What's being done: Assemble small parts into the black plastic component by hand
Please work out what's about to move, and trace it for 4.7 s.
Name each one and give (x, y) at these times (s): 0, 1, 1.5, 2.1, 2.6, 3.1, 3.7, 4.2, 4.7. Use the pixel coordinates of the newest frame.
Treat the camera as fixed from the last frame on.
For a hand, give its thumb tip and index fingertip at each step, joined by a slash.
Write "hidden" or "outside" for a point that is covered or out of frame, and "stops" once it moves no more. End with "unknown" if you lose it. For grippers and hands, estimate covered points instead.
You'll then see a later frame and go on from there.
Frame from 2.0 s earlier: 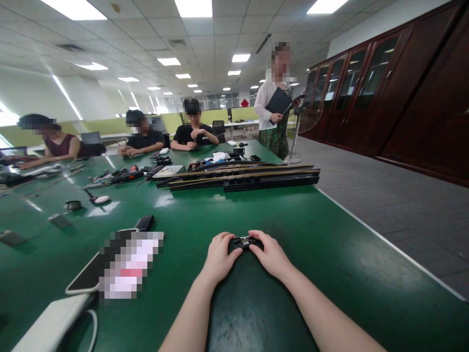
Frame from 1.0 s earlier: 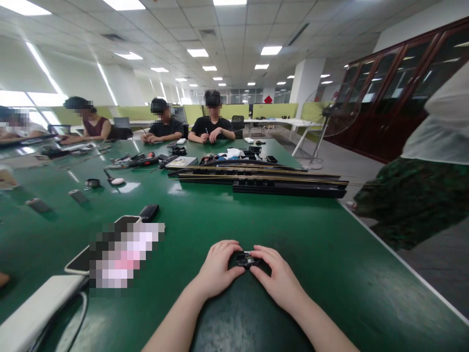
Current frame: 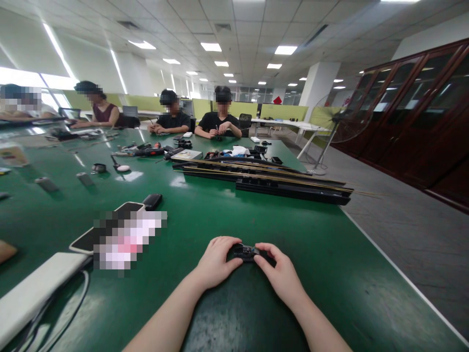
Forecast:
small gray metal part: (255, 251) (277, 237) (283, 236) (285, 236) (285, 236) (276, 236) (248, 253) stops
right hand: (257, 256)/(255, 248) (280, 238)/(277, 234) (287, 236)/(284, 235) (289, 237)/(286, 236) (289, 238)/(287, 235) (278, 239)/(277, 234) (251, 265)/(245, 257) (256, 263)/(252, 246) (256, 262)/(251, 248)

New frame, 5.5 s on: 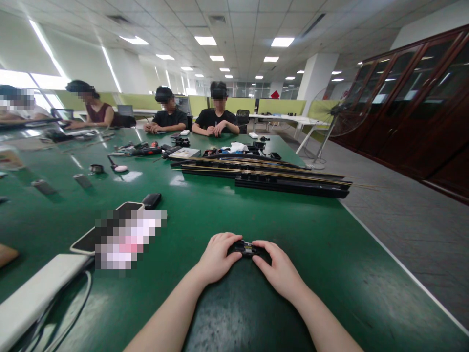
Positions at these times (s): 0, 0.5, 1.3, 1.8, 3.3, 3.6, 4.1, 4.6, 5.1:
small gray metal part: (248, 248) (249, 249) (249, 248) (249, 249) (259, 244) (266, 238) (274, 233) (282, 231) (282, 231)
right hand: (256, 257)/(251, 245) (257, 255)/(251, 244) (258, 256)/(252, 245) (257, 255)/(253, 244) (261, 248)/(260, 241) (267, 242)/(268, 236) (277, 236)/(276, 230) (284, 234)/(283, 229) (285, 234)/(284, 229)

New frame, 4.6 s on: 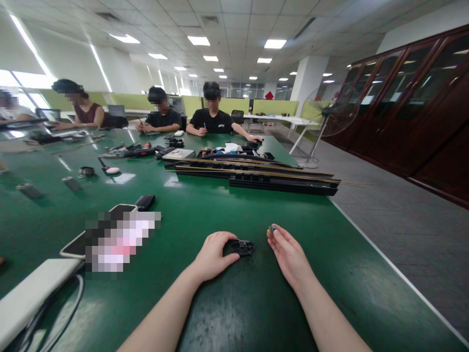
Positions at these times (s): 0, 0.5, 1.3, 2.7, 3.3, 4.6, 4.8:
small gray metal part: (273, 228) (273, 228) (243, 245) (242, 242) (242, 242) (241, 247) (246, 252)
left hand: (236, 257)/(237, 240) (236, 257)/(237, 241) (236, 256)/(237, 241) (233, 247)/(234, 232) (232, 245)/(235, 232) (233, 255)/(238, 239) (238, 261)/(241, 241)
right hand: (275, 230)/(273, 226) (275, 230)/(275, 226) (246, 254)/(241, 247) (257, 248)/(249, 237) (258, 248)/(249, 237) (253, 252)/(248, 240) (246, 262)/(243, 249)

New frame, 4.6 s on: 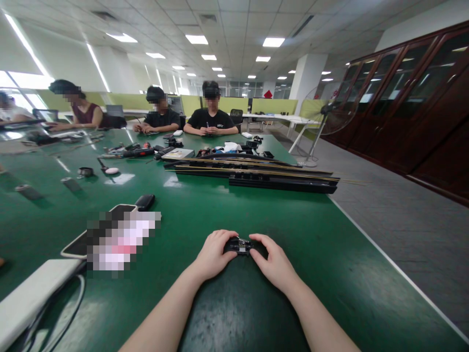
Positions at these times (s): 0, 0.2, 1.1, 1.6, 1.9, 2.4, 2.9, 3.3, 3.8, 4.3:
small gray metal part: (242, 245) (246, 250) (246, 247) (256, 237) (262, 233) (267, 230) (269, 230) (268, 229) (244, 246) (245, 246)
right hand: (253, 250)/(248, 238) (246, 260)/(243, 247) (250, 256)/(246, 248) (256, 243)/(257, 235) (260, 238)/(263, 231) (269, 232)/(271, 227) (272, 230)/(273, 225) (271, 231)/(271, 225) (247, 256)/(242, 247) (247, 258)/(242, 247)

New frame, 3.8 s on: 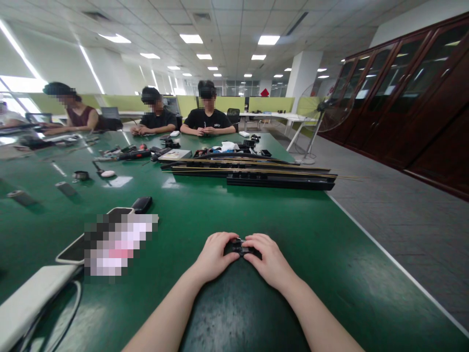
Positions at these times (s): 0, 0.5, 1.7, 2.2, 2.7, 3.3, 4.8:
small gray metal part: (243, 245) (244, 246) (242, 244) (242, 242) (242, 241) (241, 244) (255, 235)
left hand: (237, 256)/(239, 239) (237, 255)/(239, 238) (233, 249)/(237, 235) (233, 245)/(237, 233) (233, 245)/(237, 232) (233, 252)/(238, 235) (234, 253)/(237, 237)
right hand: (246, 256)/(241, 247) (246, 257)/(241, 247) (251, 254)/(246, 238) (252, 250)/(248, 238) (252, 250)/(249, 237) (252, 251)/(249, 238) (255, 240)/(256, 234)

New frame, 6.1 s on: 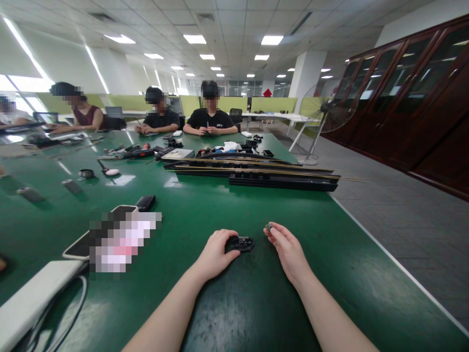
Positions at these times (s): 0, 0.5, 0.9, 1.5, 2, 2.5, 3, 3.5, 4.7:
black plastic component: (240, 243) (240, 244) (240, 244) (241, 246) (239, 245) (242, 243) (243, 241) (241, 243) (238, 229)
small gray metal part: (267, 228) (266, 229) (248, 241) (246, 244) (244, 246) (244, 243) (244, 241) (242, 243) (238, 228)
left hand: (237, 252)/(239, 236) (237, 253)/(240, 236) (237, 253)/(239, 237) (238, 254)/(240, 238) (237, 252)/(241, 237) (236, 249)/(240, 232) (239, 247)/(239, 227) (228, 225)/(242, 232) (225, 219)/(235, 215)
right hand: (271, 228)/(269, 224) (268, 230)/(267, 226) (250, 249)/(245, 240) (248, 249)/(243, 244) (245, 254)/(240, 242) (250, 253)/(248, 231) (251, 250)/(251, 231) (249, 253)/(249, 232) (243, 234)/(243, 219)

